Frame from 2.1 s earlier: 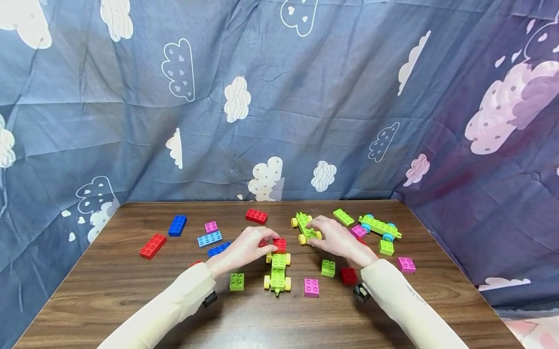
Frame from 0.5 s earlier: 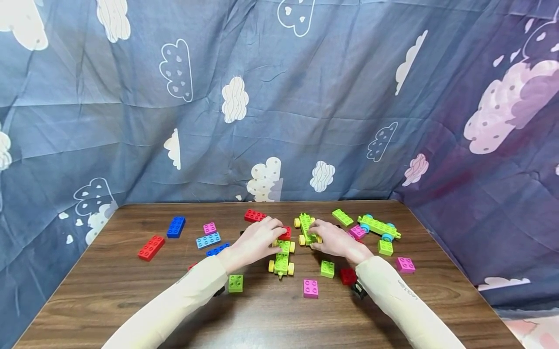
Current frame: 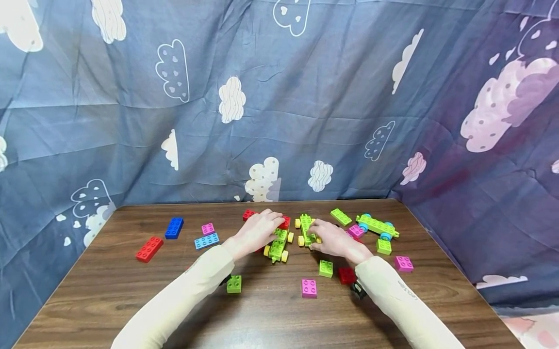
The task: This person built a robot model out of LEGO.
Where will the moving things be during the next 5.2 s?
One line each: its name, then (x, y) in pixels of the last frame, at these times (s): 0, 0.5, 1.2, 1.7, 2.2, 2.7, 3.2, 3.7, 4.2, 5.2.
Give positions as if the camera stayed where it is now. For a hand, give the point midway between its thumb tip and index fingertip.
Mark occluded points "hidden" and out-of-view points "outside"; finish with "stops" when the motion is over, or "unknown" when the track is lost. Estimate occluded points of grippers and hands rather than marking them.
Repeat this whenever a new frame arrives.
lime green toy car with red and green bricks on top: (279, 240) (280, 235) (281, 230) (281, 226) (281, 224) stops
lime green car base with yellow wheels: (307, 231) (308, 232) (309, 238) (305, 241) (303, 243) (299, 248) (298, 250) (294, 255) (289, 259) (281, 268)
left hand: (290, 230) (289, 224) (290, 219) (292, 216) (292, 215) (292, 212) (291, 209) (290, 211) (286, 220) (286, 269)
right hand: (318, 241) (317, 237) (322, 236) (317, 242) (316, 241) (312, 246) (311, 249) (307, 252) (303, 257) (295, 267)

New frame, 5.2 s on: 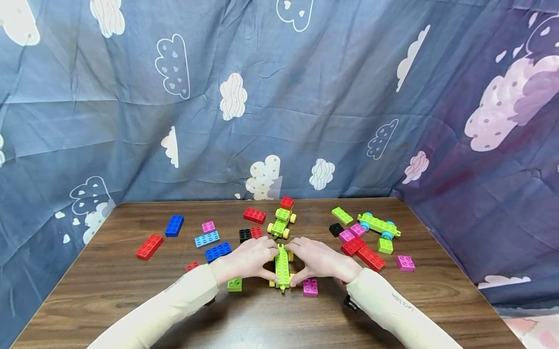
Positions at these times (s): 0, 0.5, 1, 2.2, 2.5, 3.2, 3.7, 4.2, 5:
small pink square brick: (208, 227) (208, 227) (208, 227) (208, 227) (208, 227) (208, 227) (209, 225) (211, 220) (251, 238)
left hand: (287, 268) (286, 270) (285, 267) (253, 263) (242, 251) (217, 227) (216, 226) (219, 221) (260, 238)

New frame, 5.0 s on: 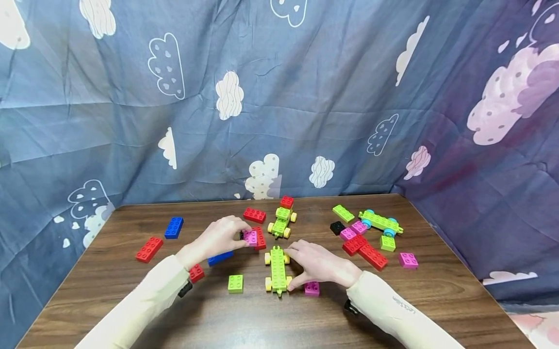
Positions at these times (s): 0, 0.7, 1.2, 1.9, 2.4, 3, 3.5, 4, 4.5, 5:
small pink square brick: (250, 238) (273, 255) (276, 256) stops
left hand: (259, 239) (283, 255) (285, 257) stops

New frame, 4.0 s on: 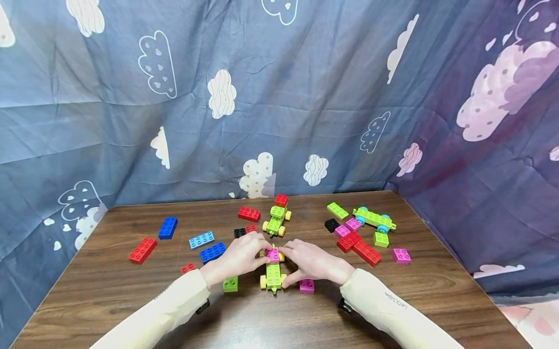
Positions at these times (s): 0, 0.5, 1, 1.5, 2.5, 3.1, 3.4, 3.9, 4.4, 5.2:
long lime green brick: (337, 211) (337, 211) (337, 211) (337, 211) (337, 211) (337, 211) (334, 209) (319, 209) (314, 215) (309, 230)
left hand: (280, 256) (280, 258) (280, 257) (279, 262) (275, 271) stops
right hand: (289, 268) (288, 268) (289, 268) (290, 268) (298, 252) (342, 208) (343, 210) (330, 210) (323, 213) (318, 228)

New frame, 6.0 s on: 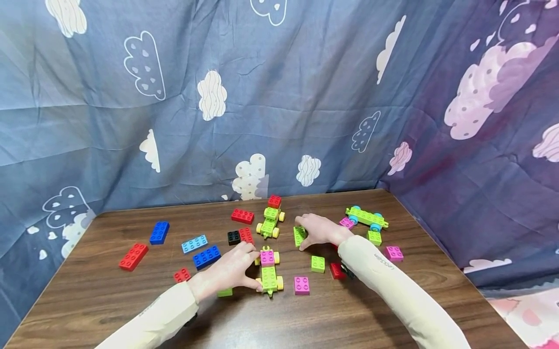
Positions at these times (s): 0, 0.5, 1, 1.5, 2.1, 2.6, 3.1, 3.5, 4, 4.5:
long lime green brick: (300, 236) (299, 240) (297, 242) (295, 245) (281, 253) (273, 257) (271, 257) stops
right hand: (307, 237) (307, 240) (305, 242) (304, 246) (289, 253) (280, 258) (279, 258) stops

